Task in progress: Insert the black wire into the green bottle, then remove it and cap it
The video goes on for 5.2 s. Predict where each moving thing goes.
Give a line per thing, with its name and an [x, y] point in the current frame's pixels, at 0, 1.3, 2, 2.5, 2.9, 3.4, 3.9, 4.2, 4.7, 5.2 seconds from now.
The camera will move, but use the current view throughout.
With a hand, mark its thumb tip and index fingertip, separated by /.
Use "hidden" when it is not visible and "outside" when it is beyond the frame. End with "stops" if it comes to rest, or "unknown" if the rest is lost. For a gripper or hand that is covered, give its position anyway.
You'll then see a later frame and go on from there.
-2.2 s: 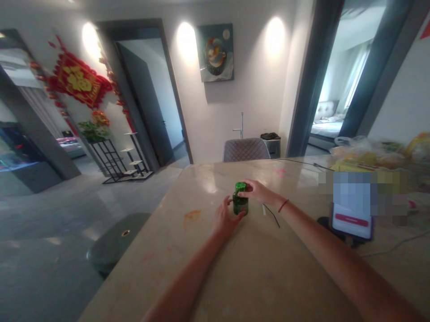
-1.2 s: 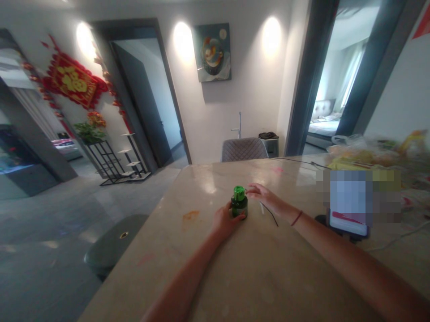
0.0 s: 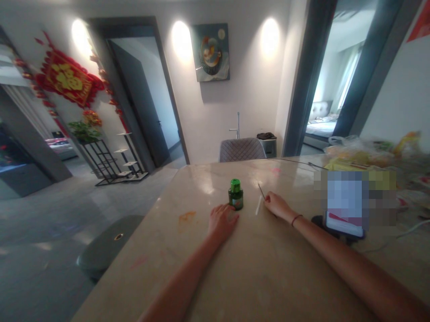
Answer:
dark green glass bottle: [236, 199] [236, 199] [236, 199] [236, 199] [237, 196] [230, 210] [229, 213] [231, 215] [236, 215] [237, 215]
shiny green cap: [235, 185] [235, 185] [235, 185] [235, 185] [237, 182] [230, 193] [230, 193] [234, 197] [240, 203] [244, 206]
left hand: [237, 216]/[236, 209] [227, 208]/[224, 219] [225, 203]/[224, 221] [220, 201]/[224, 224] [219, 202]/[225, 211] [239, 216]/[228, 201] [238, 214]/[229, 201] [240, 214]/[231, 203] [245, 219]/[236, 205] [246, 221]/[237, 206]
right hand: [267, 200]/[266, 201] [257, 200]/[265, 205] [260, 187]/[266, 209] [247, 200]/[257, 223] [238, 186]/[234, 174] [226, 199]/[234, 190] [224, 192]/[234, 193] [232, 202]/[225, 192] [238, 196]/[239, 194] [239, 200]/[241, 200]

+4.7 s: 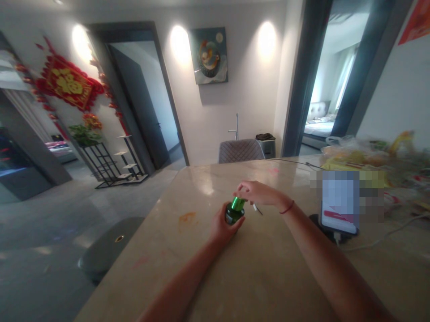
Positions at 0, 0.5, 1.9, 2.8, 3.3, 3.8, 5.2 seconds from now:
dark green glass bottle: [234, 215] [236, 215] [233, 213] [232, 212] [231, 212] [234, 202] [236, 201]
shiny green cap: [237, 203] [241, 205] [263, 189] [268, 197] stops
short white stick: [254, 207] [254, 207] [254, 207] [254, 207] hidden hidden [249, 197]
left hand: [243, 219]/[234, 205] [244, 221]/[236, 206] [242, 216]/[232, 206] [241, 215]/[229, 205] [240, 215]/[229, 203] [232, 215]/[223, 201] [233, 217]/[228, 202]
right hand: [236, 196]/[237, 194] [237, 201]/[239, 200] [264, 193]/[260, 181] [259, 197]/[258, 185] [233, 215]/[231, 203] [234, 204]/[234, 182] [250, 196]/[252, 195]

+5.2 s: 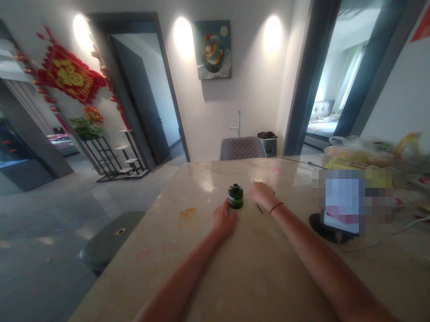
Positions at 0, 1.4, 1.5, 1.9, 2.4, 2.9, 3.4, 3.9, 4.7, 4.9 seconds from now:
thin black wire: [257, 205] [257, 205] [257, 205] [257, 205] [255, 199] [249, 201] [251, 202] [260, 160] [258, 160] [254, 163]
short white stick: [251, 194] [238, 185] [238, 185] [238, 185] [238, 186] [238, 186] [238, 186] [238, 186] hidden hidden
right hand: [251, 193]/[253, 192] [238, 184]/[235, 184] [238, 184]/[235, 184] [237, 185]/[235, 184] [252, 192]/[254, 192] [255, 204]/[255, 199] [254, 203]/[253, 201] [257, 168]/[256, 168] [249, 167]/[251, 168] [245, 171]/[248, 173]

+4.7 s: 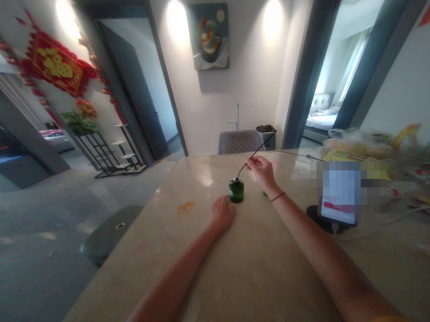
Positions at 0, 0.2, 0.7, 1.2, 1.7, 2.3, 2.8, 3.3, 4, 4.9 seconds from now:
dark green glass bottle: [236, 191] [236, 191] [236, 191] [236, 191] [236, 191] [236, 191] [237, 190] [235, 188] [229, 175] [231, 175]
thin black wire: [255, 153] [251, 156] [260, 152] [245, 163] [243, 170] [242, 171] [242, 170] [241, 167] [234, 159] [236, 161]
right hand: [247, 160]/[249, 162] [243, 164]/[245, 166] [250, 158]/[252, 161] [239, 171]/[242, 175] [238, 175]/[240, 178] [235, 189]/[235, 180] [238, 203]/[234, 188] [234, 202]/[233, 187] [225, 185]/[232, 179] [229, 186]/[232, 179]

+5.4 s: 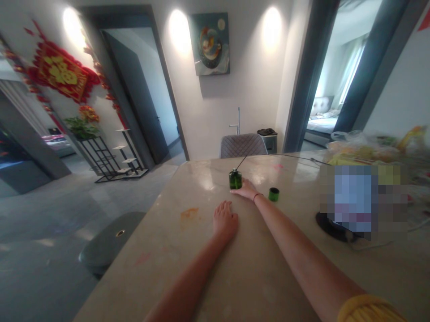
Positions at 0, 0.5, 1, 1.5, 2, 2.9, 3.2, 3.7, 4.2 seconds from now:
thin black wire: [239, 166] [238, 166] [233, 167] [230, 168] [231, 167] stops
left hand: [233, 215]/[231, 203] [233, 215]/[231, 203] [233, 215]/[231, 203] [233, 215]/[231, 204] [233, 215]/[231, 203] [233, 215]/[230, 202] [220, 208]/[226, 190] [228, 208]/[226, 209] [232, 212]/[227, 217]
right hand: [232, 192]/[237, 185] [233, 193]/[239, 184] [233, 193]/[238, 186] [234, 195]/[237, 186] [235, 195]/[237, 185] [234, 194]/[245, 179] [249, 197]/[236, 187] [245, 184]/[239, 174] [237, 170]/[233, 172]

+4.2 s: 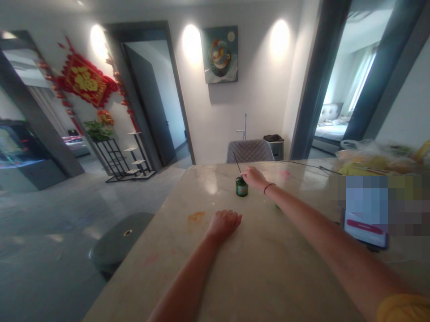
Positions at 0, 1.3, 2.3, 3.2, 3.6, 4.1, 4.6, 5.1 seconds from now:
shiny green cap: [282, 202] [282, 202] [282, 202] [282, 202] [282, 202] [281, 201] [254, 167] [246, 169]
thin black wire: [239, 169] [237, 168] [240, 169] [256, 146] [265, 188] [266, 198] stops
short white stick: hidden hidden hidden [249, 164] [267, 205] [268, 210] stops
right hand: [244, 175]/[240, 177] [239, 174]/[239, 174] [240, 176]/[242, 176] [252, 152]/[252, 153] [263, 192]/[262, 189] [272, 203]/[273, 197] [255, 162]/[253, 167] [242, 172]/[246, 166]

